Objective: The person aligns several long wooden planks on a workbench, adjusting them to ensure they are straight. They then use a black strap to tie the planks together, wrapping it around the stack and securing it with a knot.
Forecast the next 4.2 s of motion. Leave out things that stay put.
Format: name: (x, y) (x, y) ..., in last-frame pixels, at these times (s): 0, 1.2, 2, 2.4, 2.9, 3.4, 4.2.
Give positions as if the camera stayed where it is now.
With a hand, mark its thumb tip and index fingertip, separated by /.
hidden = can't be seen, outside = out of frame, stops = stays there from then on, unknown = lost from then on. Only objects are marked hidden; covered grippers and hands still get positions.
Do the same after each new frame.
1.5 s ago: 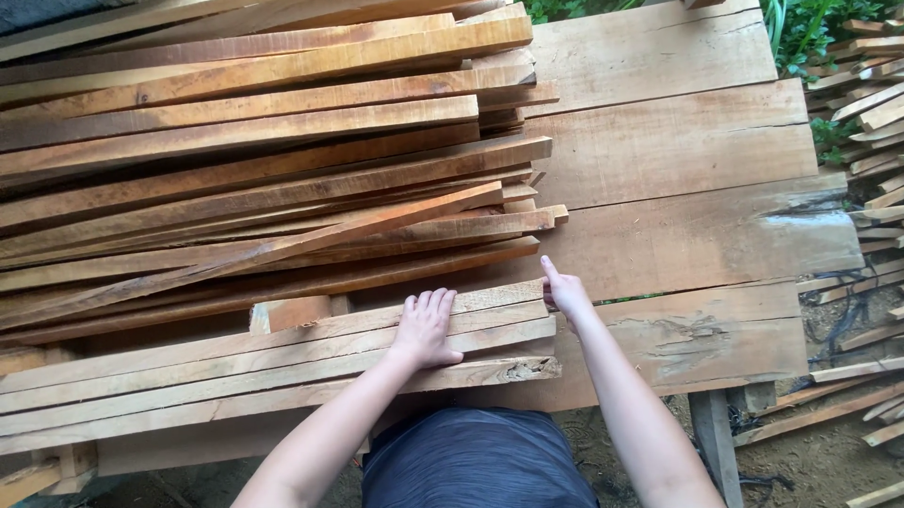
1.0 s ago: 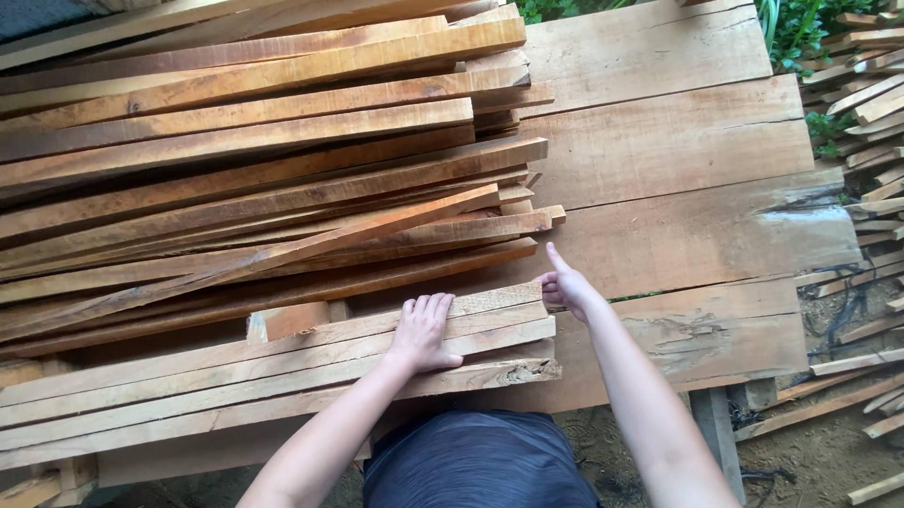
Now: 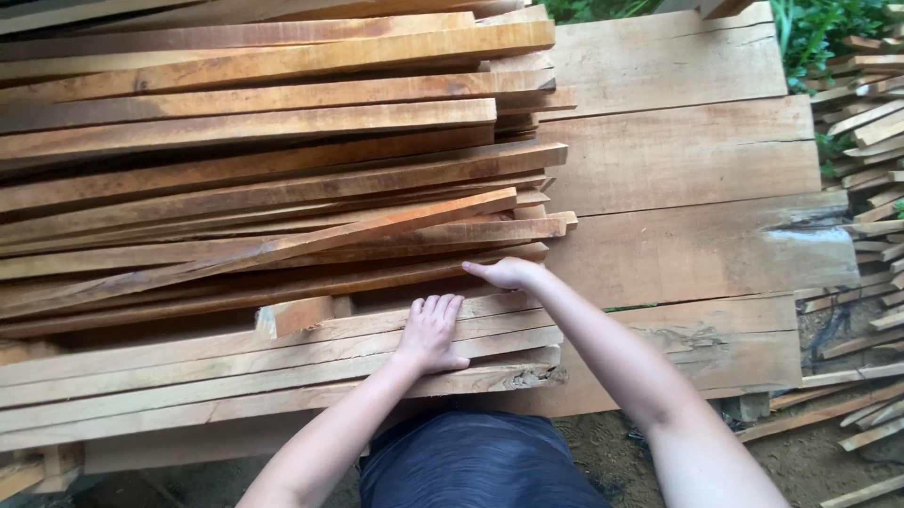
stack of long pale wooden planks: (184, 384) (169, 395) (176, 405) (178, 401) (168, 398) (169, 395) (163, 389)
left hand: (461, 363)/(459, 296) (486, 380)/(464, 309) (461, 386)/(462, 330) (460, 381)/(465, 328) stops
right hand: (457, 262)/(497, 273) (573, 335)/(570, 317) (590, 366)/(563, 342) (588, 376)/(550, 344) (577, 381)/(543, 348) (544, 392)/(515, 357) (510, 385)/(488, 360)

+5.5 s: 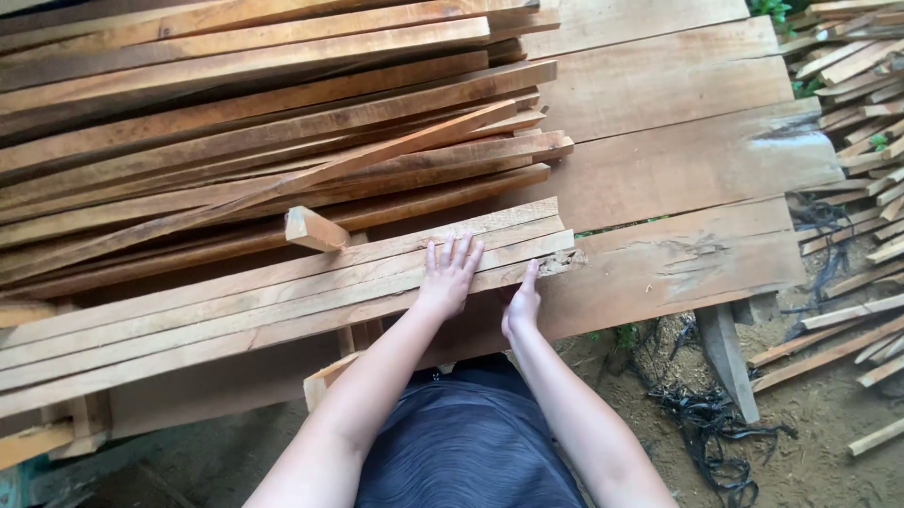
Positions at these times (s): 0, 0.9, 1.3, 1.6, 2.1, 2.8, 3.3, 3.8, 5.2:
stack of long pale wooden planks: (191, 329) (160, 332) (125, 342) (132, 345) (140, 339) (134, 340) (55, 361) (70, 357) (81, 349)
left hand: (454, 298)/(478, 246) (204, 354)/(228, 357) (65, 344)/(144, 345) (109, 344)/(154, 345) (126, 339)/(156, 344) (130, 338)/(181, 346) outside outside (114, 435)/(143, 420)
right hand: (536, 249)/(524, 272) (240, 314)/(240, 275) (185, 383)/(185, 313) (153, 353)/(174, 290) (173, 325)/(222, 301) (145, 325)/(184, 294) outside outside (78, 343)/(107, 294)

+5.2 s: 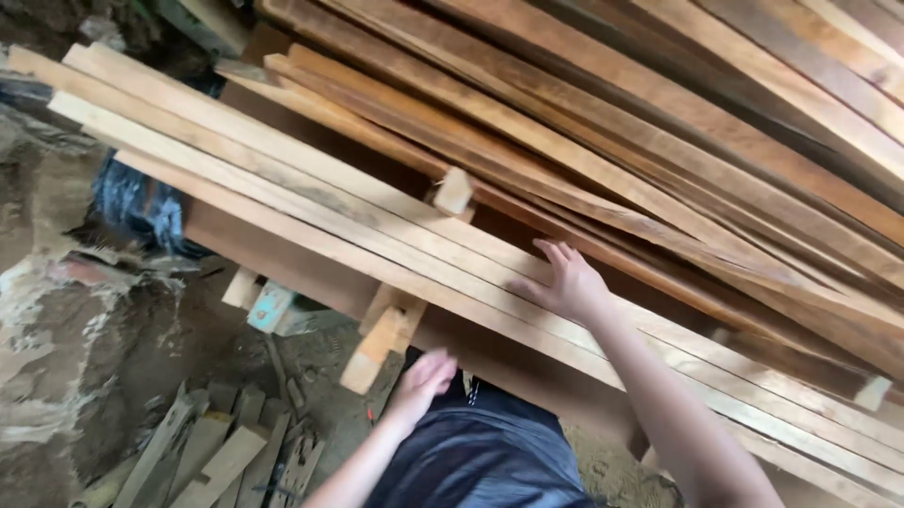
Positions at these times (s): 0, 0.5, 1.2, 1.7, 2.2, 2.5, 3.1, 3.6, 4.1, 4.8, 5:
stack of long pale wooden planks: (501, 289) (500, 299) (518, 304) (544, 326) (548, 321) (552, 323) (544, 319) (531, 313) (522, 303) (521, 294) (524, 293)
left hand: (446, 367)/(446, 353) (482, 285)/(468, 289) (513, 343)/(493, 347) (518, 354)/(564, 313) (511, 351)/(560, 307) (518, 353)/(560, 302) (521, 360)/(559, 301) (505, 357)/(550, 305) (519, 356)/(537, 294) (508, 330)/(538, 283) (516, 318)/(546, 277)
right hand: (511, 287)/(540, 244) (512, 282)/(517, 269) (543, 305)/(552, 299) (706, 409)/(667, 392) (706, 395)/(649, 392) (617, 409)/(659, 378) (592, 399)/(640, 339) (590, 401)/(635, 339) (567, 381)/(612, 329) (570, 379)/(618, 328) (571, 374)/(617, 324)

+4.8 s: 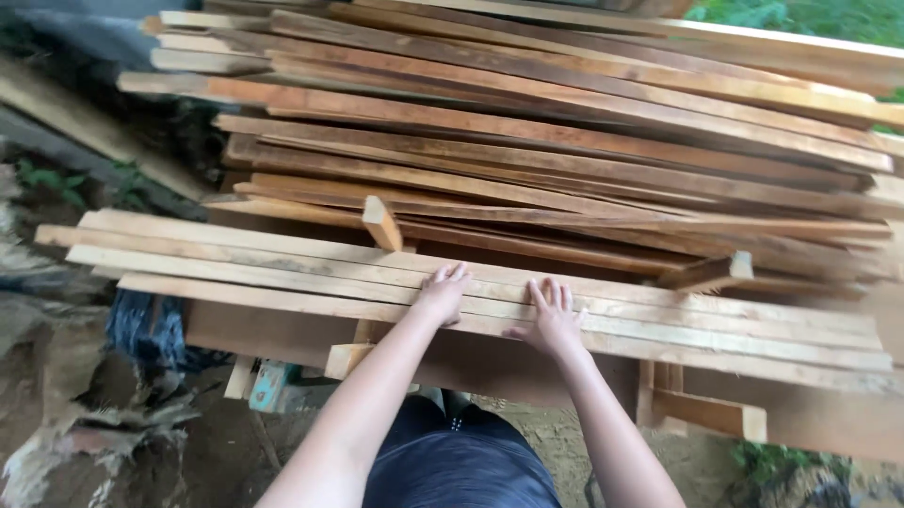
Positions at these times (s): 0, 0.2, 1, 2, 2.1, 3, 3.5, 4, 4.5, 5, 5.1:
stack of long pale wooden planks: (466, 296) (469, 296) (482, 278) (482, 278) (482, 278) (482, 278) (489, 279) (475, 275) (474, 278) (479, 276) (483, 280)
black strap: hidden hidden hidden (221, 322) (222, 328) (365, 273) (374, 265) (362, 264) (373, 272) (387, 281) (391, 282)
left hand: (455, 320)/(468, 275) (458, 307)/(472, 268) (313, 304)/(299, 266) (199, 323)/(200, 313) (203, 328)/(200, 315) (221, 314)/(214, 316) (263, 277)/(301, 272) (288, 290)/(318, 280) (313, 293)/(336, 288) (331, 298)/(350, 295) (340, 300)/(351, 296)
right hand: (506, 332)/(530, 280) (508, 330)/(530, 279) (335, 301)/(335, 255) (245, 323)/(236, 312) (232, 318)/(237, 311) (325, 221)/(328, 216) (306, 217)/(330, 224) (292, 206)/(339, 213) (292, 213)/(326, 222) (319, 213)/(351, 224) (326, 218)/(361, 226)

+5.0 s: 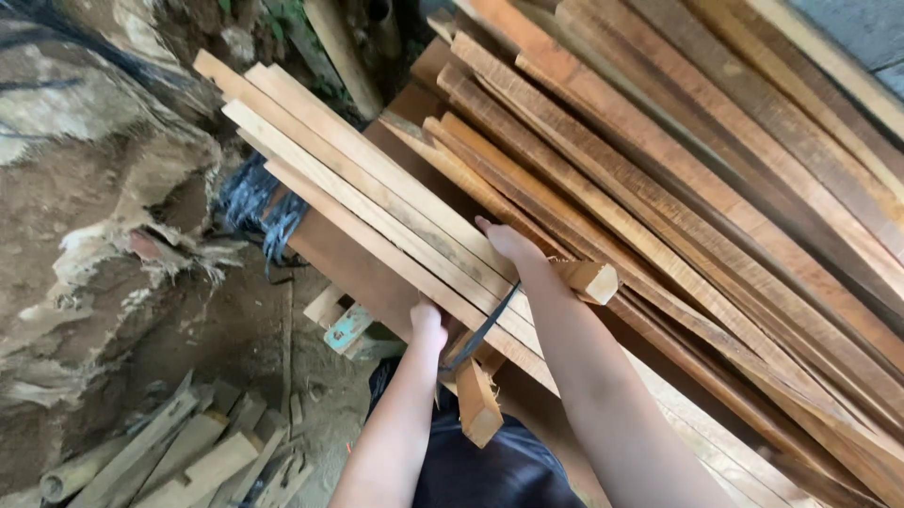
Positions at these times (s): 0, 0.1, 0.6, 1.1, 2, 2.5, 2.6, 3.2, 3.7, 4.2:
black strap: (492, 317) (493, 317) (476, 317) (472, 316) (482, 325) (484, 337) (482, 338) (490, 318) (500, 285) (520, 244)
left hand: (421, 290)/(438, 293) (428, 297)/(437, 295) (442, 290)/(438, 283) (449, 299)/(442, 297) (451, 339)/(448, 346) (483, 315)/(484, 318) (484, 318)/(487, 322) (474, 321)/(472, 324) (500, 312)/(495, 322) (512, 277)/(518, 280)
right hand: (475, 218)/(491, 237) (475, 221)/(496, 239) (493, 281)/(499, 257) (498, 272)/(500, 250) (490, 292)/(492, 294) (477, 334)/(480, 337) (474, 335)/(480, 335) (477, 314)/(493, 324) (502, 238)/(511, 241) (515, 250)/(525, 215)

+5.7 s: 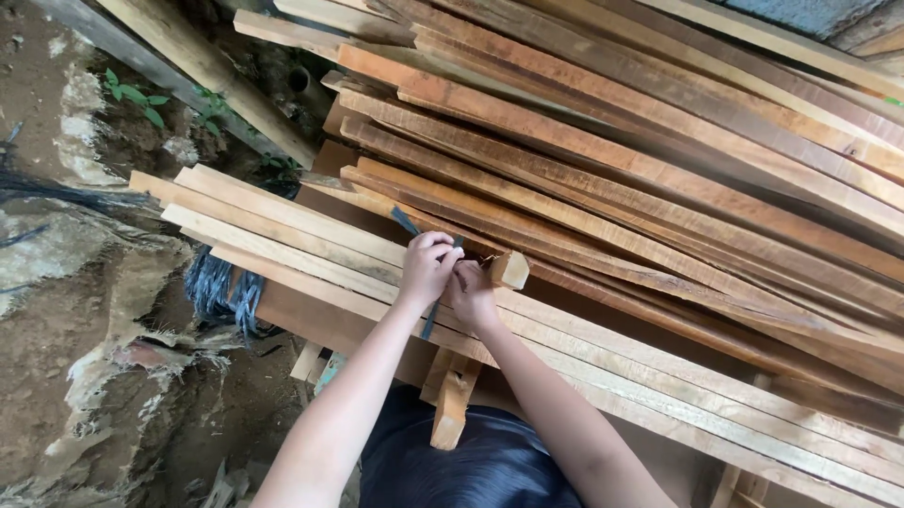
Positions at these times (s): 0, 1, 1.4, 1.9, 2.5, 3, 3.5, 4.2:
black strap: (446, 261) (433, 283) (433, 269) (448, 241) (446, 246) (438, 248) (440, 245) (438, 273)
left hand: (462, 249)/(454, 256) (444, 285)/(441, 293) (429, 298)/(427, 290) (396, 336)/(396, 333) (399, 332)/(400, 332) (436, 264)/(431, 265) (427, 227)/(412, 223) (387, 291)/(340, 300)
right hand: (448, 273)/(447, 275) (447, 271)/(451, 266) (451, 280)/(446, 274) (445, 249)/(442, 251) (449, 254)/(442, 256) (445, 254)/(440, 250) (436, 257)/(441, 268) (441, 248)/(449, 261)

